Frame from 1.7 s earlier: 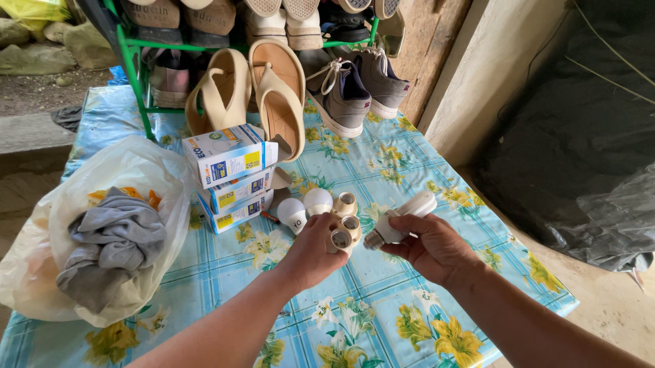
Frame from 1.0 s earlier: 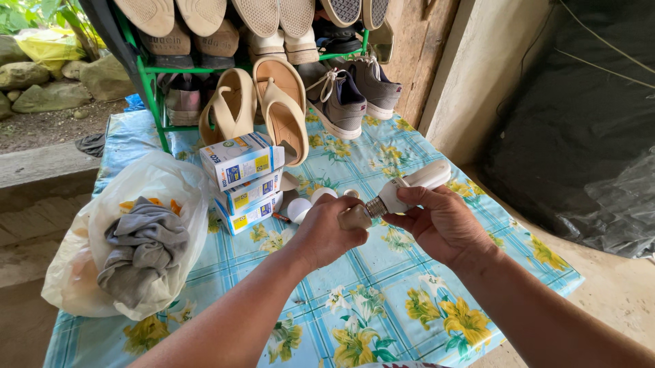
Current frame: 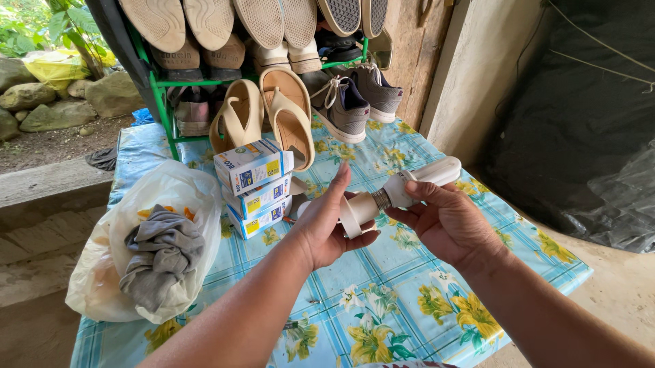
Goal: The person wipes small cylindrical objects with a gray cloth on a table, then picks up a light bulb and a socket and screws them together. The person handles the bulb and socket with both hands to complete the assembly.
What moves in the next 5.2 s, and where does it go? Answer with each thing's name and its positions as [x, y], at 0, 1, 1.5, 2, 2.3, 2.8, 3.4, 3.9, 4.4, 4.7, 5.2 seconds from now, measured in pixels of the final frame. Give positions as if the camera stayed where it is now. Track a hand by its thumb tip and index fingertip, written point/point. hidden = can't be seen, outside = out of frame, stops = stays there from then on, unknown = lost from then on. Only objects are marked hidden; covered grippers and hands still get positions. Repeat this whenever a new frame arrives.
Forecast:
white tube fluorescent light bulb: [418, 183] [420, 185] [417, 185] [417, 186] [417, 190] [419, 191] [420, 193] [414, 192] stops
left hand: [343, 167]/[363, 198] [354, 179]/[366, 192] [353, 178]/[365, 193] [351, 175]/[364, 189] [353, 176]/[363, 190] [354, 175]/[363, 184] [356, 175]/[365, 184] [351, 175]/[359, 181] [351, 174]/[359, 180] [353, 177]/[358, 176] [356, 177]/[359, 176]
right hand: [414, 182]/[406, 174] [424, 176]/[415, 174] [434, 172]/[411, 175] [432, 177]/[412, 179] [432, 175]/[417, 180] [432, 178]/[420, 183] [440, 173]/[438, 174] [436, 183]/[429, 180] [435, 181]/[424, 181] [435, 179]/[422, 187] [444, 176]/[421, 191]

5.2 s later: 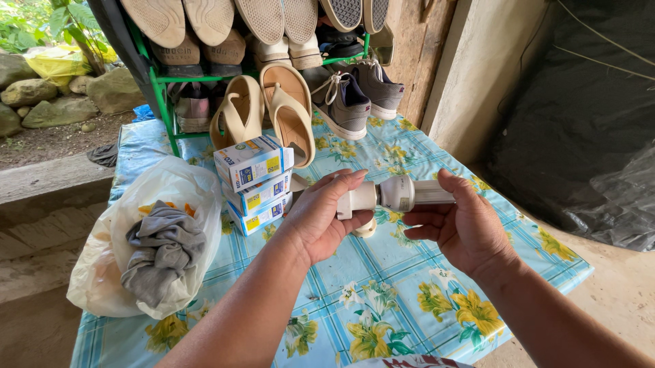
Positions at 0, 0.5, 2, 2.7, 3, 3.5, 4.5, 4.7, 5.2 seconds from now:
white tube fluorescent light bulb: [416, 193] [414, 196] [413, 200] [414, 201] [412, 199] [412, 198] [410, 207] stops
right hand: [445, 173]/[422, 188] [442, 181]/[422, 187] [427, 196]/[419, 204] [435, 184]/[423, 198] [432, 191]/[428, 186] [426, 195]/[421, 195] [436, 183]/[412, 199] [432, 186]/[408, 199] [422, 206]/[418, 197]

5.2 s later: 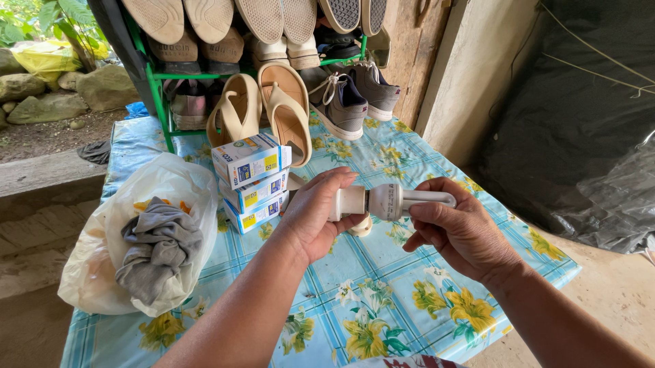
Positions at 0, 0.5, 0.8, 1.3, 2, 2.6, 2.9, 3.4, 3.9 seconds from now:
white tube fluorescent light bulb: [405, 201] [404, 204] [404, 204] [403, 203] [402, 202] [413, 192] [418, 192] [421, 192] [423, 196]
cream plastic bulb socket: [347, 201] [348, 203] [348, 203] [346, 203] [346, 205] [351, 204] [356, 205] [360, 205] [362, 203]
left hand: [348, 176]/[351, 167] [348, 176]/[350, 169] [348, 178]/[350, 170] [346, 175]/[351, 171] [344, 177]/[349, 177] [340, 175]/[356, 187] [348, 182]/[355, 179] [355, 185]/[364, 188] [359, 191]/[357, 179]
right hand: [418, 203]/[413, 195] [420, 194]/[412, 209] [423, 186]/[406, 200] [415, 204]/[410, 192] [418, 201]/[409, 193] [431, 195]/[423, 190] [436, 190]/[428, 193] [440, 185]/[428, 181] [440, 190]/[435, 185]

